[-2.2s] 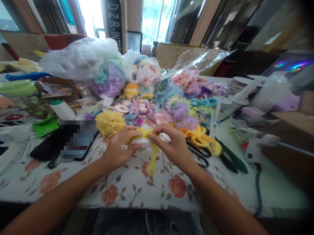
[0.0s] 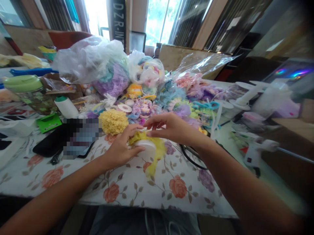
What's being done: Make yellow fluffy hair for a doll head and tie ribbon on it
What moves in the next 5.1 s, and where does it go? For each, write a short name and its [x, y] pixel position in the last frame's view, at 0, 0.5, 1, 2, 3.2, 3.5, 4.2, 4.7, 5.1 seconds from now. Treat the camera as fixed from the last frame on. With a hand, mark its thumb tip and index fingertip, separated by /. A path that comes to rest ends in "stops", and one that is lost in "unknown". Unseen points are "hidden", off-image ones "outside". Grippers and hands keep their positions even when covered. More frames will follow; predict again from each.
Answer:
white round doll head with yellow tulle ruffle: [146, 144] [143, 138] [144, 140] [136, 130] [142, 141] [142, 142] [144, 148] [143, 150] [142, 152]
left hand: [145, 148]/[142, 128] [142, 139]/[134, 121] [143, 141]/[135, 122] [136, 132]/[128, 117] [141, 145]/[139, 124] [141, 146]/[142, 127] [139, 146]/[149, 136] [138, 145]/[146, 142] [137, 146]/[149, 141]
right hand: [149, 133]/[146, 130] [171, 123]/[177, 132] [170, 126]/[170, 130] [175, 125]/[178, 137] [155, 141]/[152, 133] [152, 141]/[149, 142] [151, 142]/[146, 142] [151, 143]/[146, 140] [148, 144]/[146, 143]

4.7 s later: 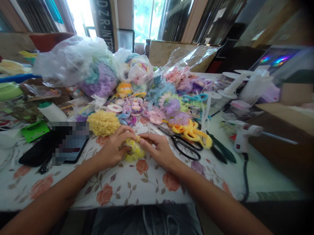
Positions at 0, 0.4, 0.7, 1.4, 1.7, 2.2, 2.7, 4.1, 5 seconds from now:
left hand: [128, 144]/[136, 140] [128, 145]/[138, 139] [129, 146]/[138, 140] [132, 146]/[134, 134] [132, 147]/[135, 134] [133, 148]/[136, 134] [133, 150]/[137, 136] [134, 152]/[138, 142] [134, 153]/[138, 139]
right hand: [140, 141]/[136, 139] [138, 142]/[136, 141] [138, 140]/[138, 145] [145, 134]/[140, 133] [137, 136]/[137, 136] [138, 137]/[137, 137] [139, 139]/[139, 140] [140, 139]/[139, 142] [136, 138]/[134, 142]

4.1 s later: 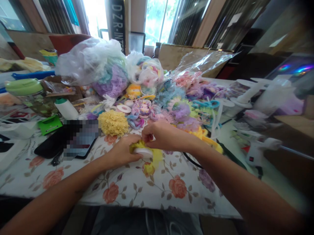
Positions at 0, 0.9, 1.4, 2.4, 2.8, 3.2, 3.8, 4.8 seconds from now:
white round doll head with yellow tulle ruffle: [145, 152] [145, 153] [145, 152] [146, 141] [148, 145] [148, 146] [148, 145] [145, 156]
left hand: [142, 154]/[146, 144] [142, 154]/[146, 142] [141, 154]/[145, 141] [145, 147]/[143, 129] [141, 138]/[141, 132] [141, 141]/[141, 136] [136, 132]/[141, 131] [140, 147]/[143, 142]
right hand: [150, 141]/[148, 145] [145, 140]/[143, 144] [145, 139]/[143, 140] [152, 145]/[152, 129] [149, 148]/[149, 140] [150, 150]/[149, 139] [150, 147]/[149, 138] [147, 159]/[148, 151]

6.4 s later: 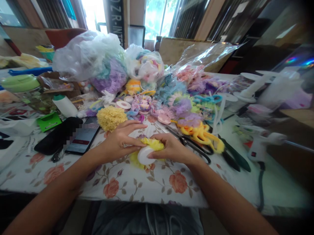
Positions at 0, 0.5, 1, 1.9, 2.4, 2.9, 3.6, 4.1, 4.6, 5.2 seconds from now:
white round doll head with yellow tulle ruffle: [147, 153] [146, 155] [148, 152] [148, 153] [149, 146] [155, 131] [152, 137] [151, 139] [150, 133] [151, 134]
left hand: [140, 146]/[146, 146] [141, 148]/[146, 145] [142, 144]/[144, 145] [140, 146]/[142, 147] [136, 134]/[141, 133] [129, 133]/[128, 143] [137, 137]/[144, 134] [138, 137]/[143, 134] [138, 134]/[133, 110] [148, 139]/[153, 116]
right hand: [149, 157]/[148, 149] [149, 159]/[148, 150] [150, 156]/[149, 147] [150, 157]/[148, 147] [152, 149]/[152, 139] [156, 133]/[157, 125] [153, 141]/[154, 129] [152, 143]/[153, 132] [152, 136]/[153, 126] [151, 141]/[154, 125]

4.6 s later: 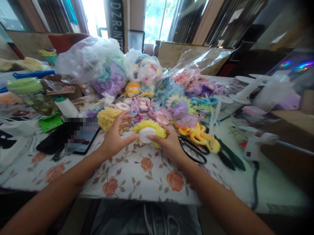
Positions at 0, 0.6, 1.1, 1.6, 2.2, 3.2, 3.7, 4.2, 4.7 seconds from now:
white round doll head with yellow tulle ruffle: [148, 133] [149, 134] [147, 131] [142, 132] [144, 137] [147, 143] [144, 140] stops
left hand: [137, 134]/[132, 112] [146, 139]/[150, 117] [143, 136]/[143, 124] [141, 135]/[140, 129] [142, 139]/[146, 132] [141, 142]/[153, 138] [139, 141]/[150, 131] [142, 142]/[150, 133] [142, 141]/[150, 133]
right hand: [150, 136]/[151, 127] [149, 141]/[152, 126] [151, 141]/[148, 141] [160, 143]/[156, 141] [156, 139]/[150, 131] [156, 136]/[154, 135] [155, 137]/[151, 134] [155, 141]/[149, 141] [157, 139]/[152, 143]

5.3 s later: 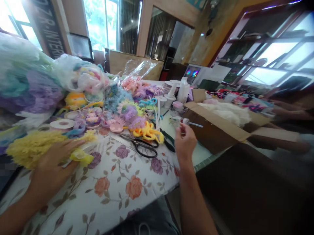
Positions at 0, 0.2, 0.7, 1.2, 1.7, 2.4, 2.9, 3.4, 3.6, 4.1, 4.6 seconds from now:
white round doll head with yellow tulle ruffle: [81, 150] [79, 151] [75, 151] [76, 152] [77, 154] stops
white hot glue gun: [184, 123] [182, 125] [160, 122] [119, 152] [114, 155] [119, 153] [116, 155] [116, 154] [118, 154] [120, 152] [119, 151]
left hand: [79, 154]/[84, 139] [76, 155]/[81, 140] [72, 154]/[76, 140] [71, 156]/[77, 141] [74, 157]/[81, 144] [71, 158]/[80, 143] [71, 158]/[80, 143] [72, 158]/[80, 143] [73, 158]/[80, 143] [68, 159]/[78, 143] [69, 159]/[79, 143]
right hand: [179, 128]/[178, 125] [180, 132]/[183, 132] [149, 136]/[148, 140] [107, 168]/[107, 167] [103, 172]/[111, 179] [109, 166]/[117, 183] [105, 170]/[110, 177] [105, 169]/[113, 179] [106, 169]/[115, 181] [109, 166]/[115, 181] [108, 165]/[111, 174]

